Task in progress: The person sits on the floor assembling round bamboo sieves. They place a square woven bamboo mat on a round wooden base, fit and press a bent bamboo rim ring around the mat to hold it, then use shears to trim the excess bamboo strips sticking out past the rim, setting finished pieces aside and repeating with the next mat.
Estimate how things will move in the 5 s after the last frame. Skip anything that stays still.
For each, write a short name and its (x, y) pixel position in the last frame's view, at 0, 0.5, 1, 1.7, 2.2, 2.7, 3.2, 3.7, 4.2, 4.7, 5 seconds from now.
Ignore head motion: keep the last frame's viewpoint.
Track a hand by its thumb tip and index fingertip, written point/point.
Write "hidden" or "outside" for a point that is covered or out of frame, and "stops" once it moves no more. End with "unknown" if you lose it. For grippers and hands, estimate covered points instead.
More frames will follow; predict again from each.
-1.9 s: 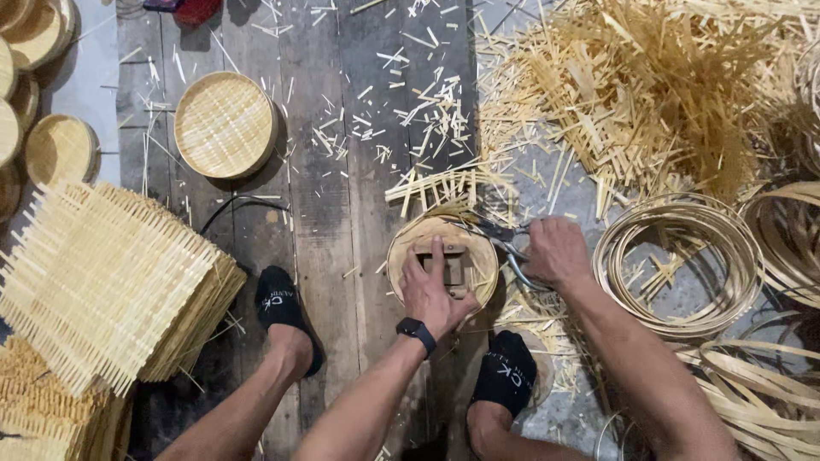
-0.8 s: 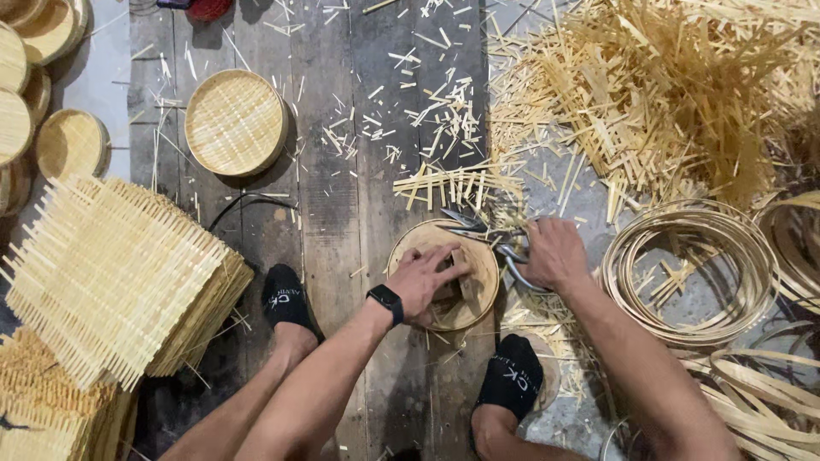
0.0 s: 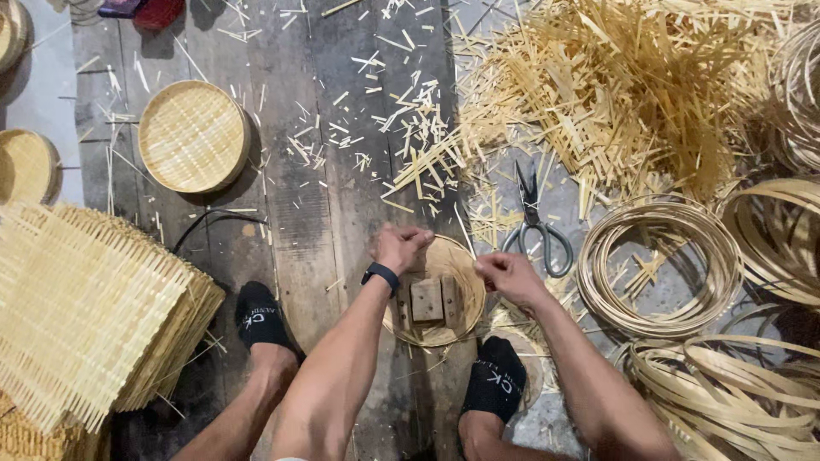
round wooden base: (433, 293) (433, 293) (430, 286) (420, 271) (433, 268) (514, 286) (515, 292) (519, 290) (425, 257) (395, 248) (384, 269)
round woven bamboo sieve: (433, 292) (433, 292) (430, 286) (421, 272) (430, 254) (376, 260) (276, 153) (181, 117) (180, 124) stops
woven bamboo mat: (74, 314) (74, 314) (74, 314) (74, 314) (74, 314) (74, 314) (74, 314) (74, 314) (74, 314) (34, 286) (226, 200)
left hand: (432, 234)/(424, 232) (406, 225)/(402, 218) (384, 275)/(378, 272) (394, 297)/(395, 292) (419, 273)/(412, 248) (355, 236)/(337, 228) (303, 217)/(305, 207) (230, 167)/(231, 149) (400, 246)/(401, 239) (120, 296)/(105, 273) (304, 276)/(312, 259)
right hand: (473, 266)/(474, 266) (491, 256)/(489, 253) (480, 286)/(481, 284) (475, 293)/(482, 290) (447, 281)/(433, 274) (557, 309)/(535, 275) (562, 307)/(554, 277) (550, 277)/(538, 258) (500, 245)/(481, 232) (466, 269)/(461, 261) (507, 243)/(467, 246)

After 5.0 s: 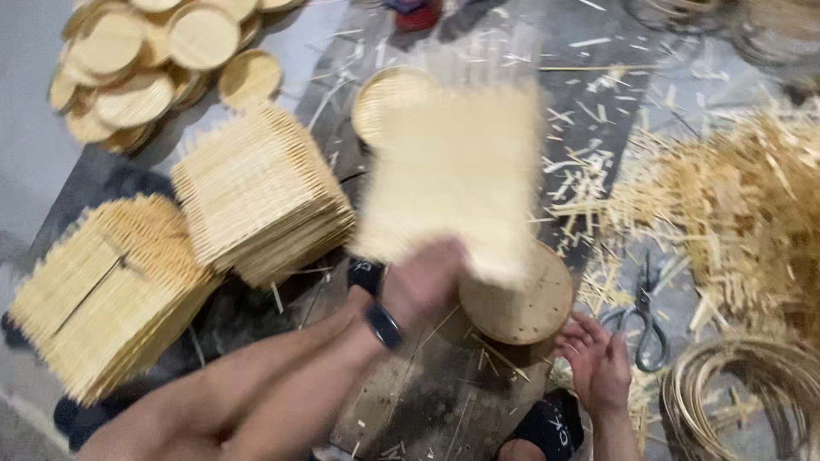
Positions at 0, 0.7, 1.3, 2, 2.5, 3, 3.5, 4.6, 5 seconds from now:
woven bamboo mat: (448, 182) (514, 298) (526, 302) stops
bamboo rim ring: hidden hidden (763, 450) outside outside (579, 307) (539, 337) (512, 298) (514, 301)
left hand: (449, 267)/(462, 257) (450, 286)/(444, 278) (428, 269)/(406, 249) (675, 374)/(681, 359) (552, 285)/(531, 354) (479, 231)/(502, 251) (507, 241)/(487, 264) (461, 269)/(455, 267) (464, 271)/(460, 270)
right hand: (621, 331)/(575, 315) (553, 318)/(579, 307) outside (744, 428)/(748, 417) (556, 380)/(560, 362) (730, 331)/(674, 315) (648, 316)/(628, 336) (571, 308)/(580, 304) (574, 312)/(580, 309)

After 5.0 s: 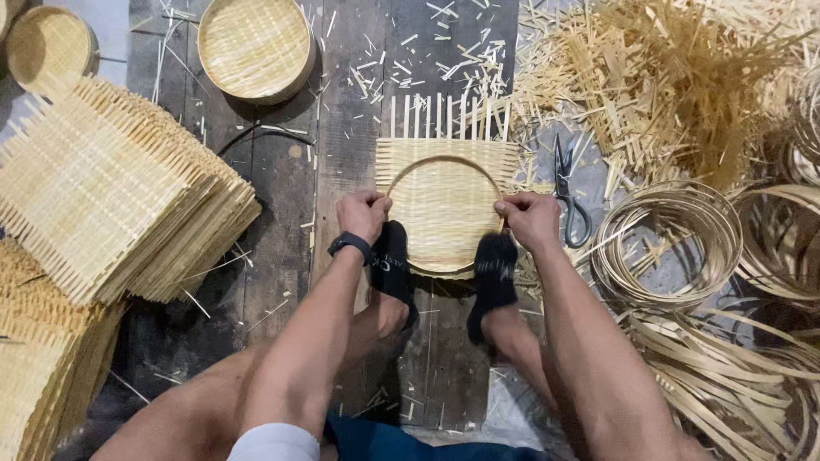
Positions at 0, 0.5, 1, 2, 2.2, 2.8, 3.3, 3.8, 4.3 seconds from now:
metal shears: (564, 192) (564, 192) (564, 192) (564, 192) (558, 194) (589, 230) (522, 225) (515, 216) (523, 220)
round wooden base: hidden hidden hidden (433, 218) (427, 206) (435, 224) (443, 226) (451, 231) (448, 232)
woven bamboo mat: (443, 205) (456, 196) (446, 200) (449, 226) (445, 205) (447, 218) (450, 220) (461, 224) (462, 225)
left hand: (387, 201)/(383, 201) (446, 163)/(445, 153) (442, 159)/(444, 163) (405, 258)/(417, 245) (443, 237)/(407, 180) (448, 256)/(443, 187) (471, 256)/(453, 191) (465, 273)/(469, 206) (473, 266)/(466, 206)
right hand: (499, 207)/(504, 203) (413, 275)/(419, 227) (455, 174)/(456, 161) (543, 235)/(559, 225) (531, 225)/(565, 217) (553, 250)/(548, 252) (518, 254)/(543, 242) (526, 239)/(544, 231) (529, 236)/(543, 225)

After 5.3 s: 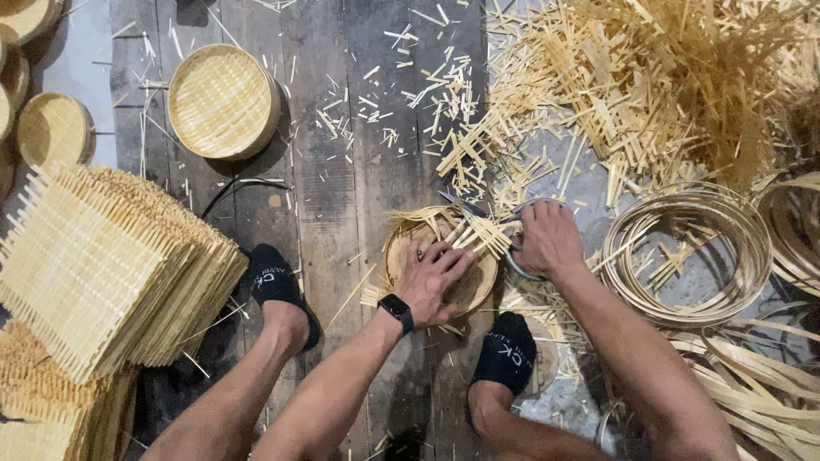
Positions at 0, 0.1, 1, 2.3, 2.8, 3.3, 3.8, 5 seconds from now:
metal shears: (502, 230) (503, 231) (512, 228) (492, 227) (486, 229) (504, 239) (559, 197) (547, 186)
left hand: (452, 310)/(469, 253) (458, 306)/(465, 250) (460, 291)/(415, 220) (453, 294)/(463, 244) (442, 300)/(468, 276) (447, 305)/(454, 295) (459, 274)/(459, 261) (403, 259)/(393, 257)
right hand: (526, 244)/(541, 222) (533, 236)/(540, 222) (539, 243)/(538, 234) (516, 240)/(535, 224) (516, 239)/(521, 211) (531, 243)/(542, 229) (551, 220)/(578, 208) (501, 284)/(499, 282)

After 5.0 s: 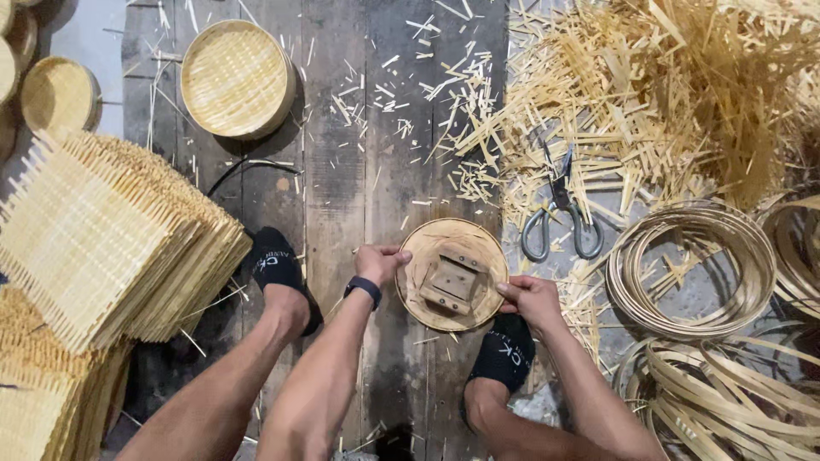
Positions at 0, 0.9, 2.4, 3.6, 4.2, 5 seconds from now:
round wooden base: (451, 274) (461, 251) (558, 280) (474, 242) (437, 231) hidden
woven bamboo mat: (451, 274) (451, 245) (223, 63) (227, 70) stops
woven bamboo mat: (85, 238) (85, 238) (85, 238) (77, 214) (91, 219) (410, 251)
left hand: (406, 254)/(396, 250) (428, 280)/(421, 260) (260, 126)/(264, 108) (139, 254)/(114, 246) (186, 258)/(182, 268) (415, 319)/(427, 294)
right hand: (502, 285)/(500, 283) (459, 307)/(508, 231) (575, 309)/(600, 268) (510, 247)/(511, 244) (496, 269)/(487, 270) (490, 246)/(492, 237)

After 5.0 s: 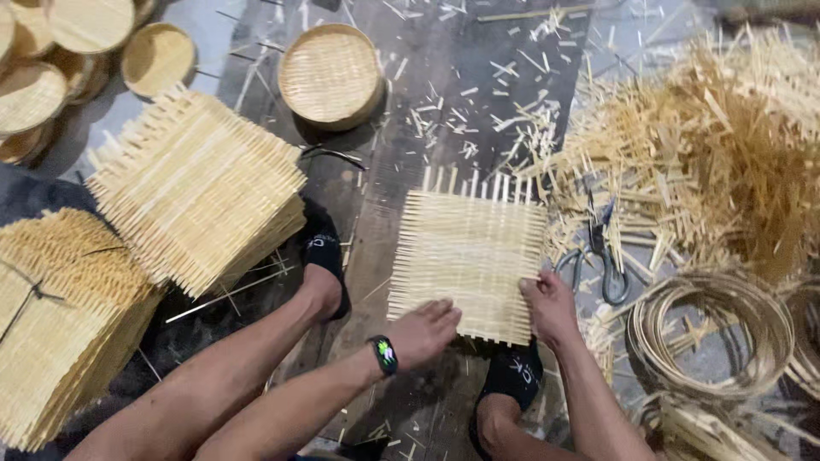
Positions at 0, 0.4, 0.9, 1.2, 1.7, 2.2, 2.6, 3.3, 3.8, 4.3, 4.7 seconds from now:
bamboo rim ring: hidden hidden (703, 349) outside (607, 370) (545, 395) (533, 423) (503, 289) (486, 273) (477, 266) (467, 269)
left hand: (445, 333)/(461, 311) (399, 263)/(393, 263) (390, 250)/(361, 227) (455, 245)/(441, 217) (560, 270)/(564, 296) (508, 250)/(509, 303) (495, 243)/(496, 303) (452, 209)/(447, 235) (402, 208)/(406, 233) (414, 218)/(415, 228) (413, 255)/(408, 248)
right hand: (521, 282)/(523, 274) (511, 298)/(513, 293) (786, 357)/(792, 360) outside (705, 301)/(696, 341) (518, 330)/(532, 308) (498, 322)/(502, 308) (606, 258)/(574, 271) (583, 267)/(562, 281) (543, 265)/(551, 253) (520, 270)/(530, 261)

